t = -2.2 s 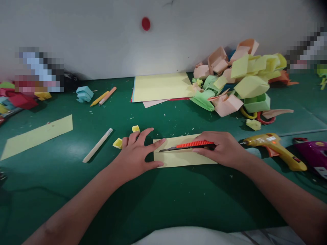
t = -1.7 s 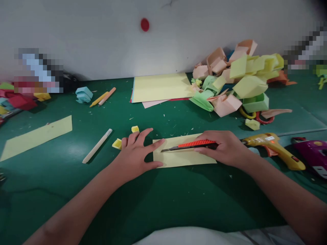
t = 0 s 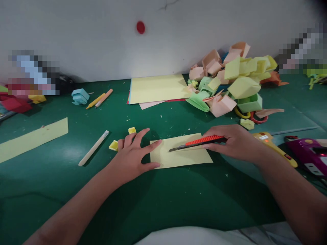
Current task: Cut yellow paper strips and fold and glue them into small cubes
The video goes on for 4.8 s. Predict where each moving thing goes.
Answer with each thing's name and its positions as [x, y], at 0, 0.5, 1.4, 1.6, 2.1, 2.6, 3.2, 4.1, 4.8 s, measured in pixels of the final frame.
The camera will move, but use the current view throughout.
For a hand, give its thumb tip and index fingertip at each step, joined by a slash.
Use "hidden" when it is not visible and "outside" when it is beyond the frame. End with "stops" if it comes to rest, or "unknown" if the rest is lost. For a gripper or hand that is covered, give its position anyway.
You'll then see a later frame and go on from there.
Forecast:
orange utility knife: [202, 141] [205, 140] [213, 138] [214, 138] [220, 136] [224, 136] [230, 136] [240, 136] [245, 136]
right hand: [204, 144]/[205, 141] [207, 143]/[207, 141] [213, 142]/[213, 138] [215, 142]/[214, 138] [219, 143]/[217, 138] [224, 142]/[222, 138] [229, 142]/[227, 137] [240, 142]/[237, 136] [244, 143]/[241, 138]

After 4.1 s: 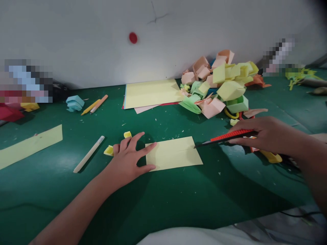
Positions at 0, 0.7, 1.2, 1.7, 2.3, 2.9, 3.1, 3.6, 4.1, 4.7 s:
orange utility knife: [230, 135] [234, 136] [240, 136] [222, 112] [197, 127] stops
wide yellow paper strip: [173, 160] [173, 160] [173, 162] [174, 164] [175, 170] stops
right hand: [230, 141]/[228, 136] [234, 142]/[231, 137] [242, 141]/[240, 134] [227, 119]/[221, 112] [201, 131]/[199, 122] [181, 147]/[176, 141] [181, 147]/[180, 148] [181, 146]/[177, 145] [181, 146]/[177, 146] [184, 143]/[177, 144]

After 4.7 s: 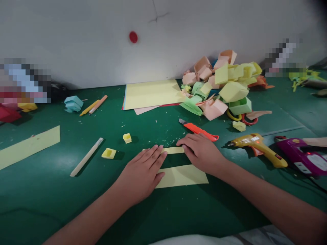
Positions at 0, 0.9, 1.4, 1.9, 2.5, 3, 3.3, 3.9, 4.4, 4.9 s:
narrow yellow paper strip: [168, 150] [167, 150] [166, 152] [166, 151] [167, 161] [164, 160] [162, 158] [155, 153] [131, 169] [168, 159]
wide yellow paper strip: [178, 176] [182, 190] stops
left hand: [164, 172]/[167, 154] [169, 181]/[167, 154] [168, 181]/[165, 153] [148, 182]/[149, 154] [147, 168]/[149, 162] [147, 166]/[154, 162] [144, 162]/[150, 160] [138, 166]/[143, 169] [109, 203]/[111, 208] [111, 159]/[104, 151]
right hand: [185, 146]/[178, 147] [175, 177]/[166, 153] [176, 181]/[168, 154] [197, 166]/[185, 152] [198, 160]/[191, 153] [179, 160]/[177, 161] [182, 154]/[177, 154] [179, 159]/[168, 146] [160, 170]/[148, 155] [161, 158]/[152, 154]

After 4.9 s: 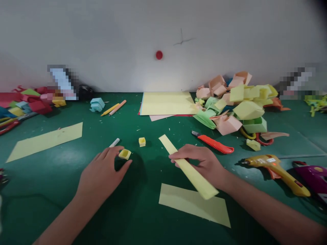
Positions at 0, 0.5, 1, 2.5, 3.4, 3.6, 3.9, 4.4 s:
narrow yellow paper strip: [184, 165] [193, 185] [193, 179] [198, 170] [206, 217] [196, 220] [215, 215] [215, 201]
small open yellow paper box: [125, 154] [160, 159] [158, 160] [168, 171] [171, 171] [171, 172] [169, 170] [148, 153]
left hand: [127, 159]/[121, 150] [155, 166]/[159, 151] [155, 167]/[158, 157] [164, 176]/[169, 172] [163, 179]/[171, 173] [164, 178]/[172, 172] [161, 175]/[168, 167] [146, 158]/[146, 147]
right hand: [178, 164]/[170, 159] [184, 192]/[174, 186] [180, 179]/[173, 179] [177, 175]/[174, 175] [181, 180]/[171, 176] [180, 180]/[173, 176] [186, 178]/[176, 174] [191, 168]/[181, 167]

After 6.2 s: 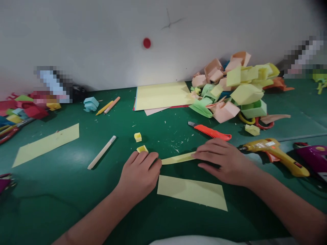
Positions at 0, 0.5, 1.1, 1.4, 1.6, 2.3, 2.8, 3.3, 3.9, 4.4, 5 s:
narrow yellow paper strip: [179, 159] [178, 160] [178, 156] [180, 154] [179, 153] [178, 154] [175, 159] [168, 164] [170, 162] [171, 162] [186, 145]
wide yellow paper strip: [191, 191] [191, 191] [191, 191] [191, 191] [191, 191] [191, 191] [191, 191] [191, 191] [204, 185] [227, 186] [227, 168]
left hand: [157, 164]/[161, 162] [166, 165]/[171, 164] [166, 160]/[170, 160] [164, 159]/[174, 153] [165, 160]/[174, 155] [157, 165]/[167, 159] [143, 177]/[158, 167] [138, 185]/[152, 175] [136, 183]/[150, 174] [148, 179]/[153, 174] [166, 167]/[171, 167]
right hand: [200, 163]/[193, 158] [187, 163]/[183, 160] [189, 154]/[187, 155] [187, 148]/[187, 150] [187, 147]/[186, 148] [191, 146]/[185, 145] [194, 145]/[188, 144] [188, 159]/[176, 155] [184, 188]/[172, 158] [192, 172]/[184, 146] [179, 166]/[166, 157]

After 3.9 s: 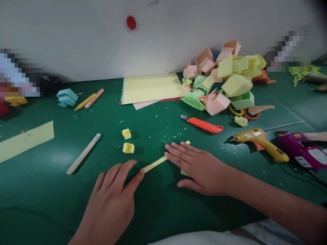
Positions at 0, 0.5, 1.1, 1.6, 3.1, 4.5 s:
narrow yellow paper strip: [163, 159] [163, 159] [179, 140] [167, 136] [166, 135] [172, 141]
wide yellow paper strip: [199, 182] [222, 180] [222, 162] [222, 162] [222, 162] hidden
left hand: [126, 185]/[142, 173] [139, 179]/[145, 173] [159, 165]/[164, 164] [165, 167]/[167, 165] [163, 163]/[167, 161] [168, 163]/[172, 157]
right hand: [178, 185]/[165, 155] [186, 168]/[177, 142] [172, 163]/[159, 155] [171, 156]/[159, 148] [172, 160]/[168, 162] [181, 160]/[179, 163]

